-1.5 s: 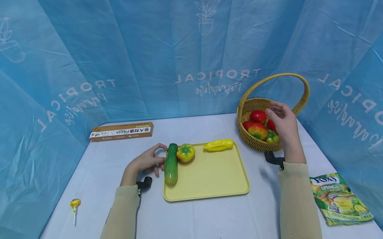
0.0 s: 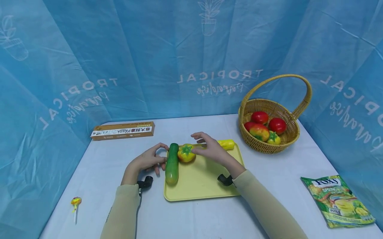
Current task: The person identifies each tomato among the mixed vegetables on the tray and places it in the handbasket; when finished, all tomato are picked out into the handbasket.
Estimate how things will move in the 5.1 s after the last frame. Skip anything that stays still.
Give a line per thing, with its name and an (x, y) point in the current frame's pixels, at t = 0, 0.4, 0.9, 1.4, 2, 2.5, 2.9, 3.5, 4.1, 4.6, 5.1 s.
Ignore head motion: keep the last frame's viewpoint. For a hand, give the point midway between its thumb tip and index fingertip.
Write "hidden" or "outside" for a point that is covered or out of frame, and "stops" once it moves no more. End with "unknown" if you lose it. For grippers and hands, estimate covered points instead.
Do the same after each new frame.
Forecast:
yellow-red tomato with green stem: (187, 153) (187, 153) (187, 153) (187, 153) (186, 149) (205, 129) (235, 116) (259, 114) (265, 117) (262, 117) (267, 121)
right hand: (188, 143) (183, 146) (181, 149) (181, 150) (181, 146) (201, 126) (232, 113) (257, 109) (262, 112) (263, 113) (266, 110)

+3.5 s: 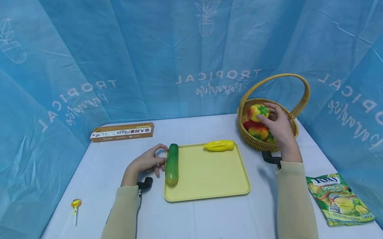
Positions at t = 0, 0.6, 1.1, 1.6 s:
yellow-red tomato with green stem: (258, 114) (264, 116) (261, 116) (266, 121)
right hand: (256, 108) (261, 111) (262, 112) (265, 110)

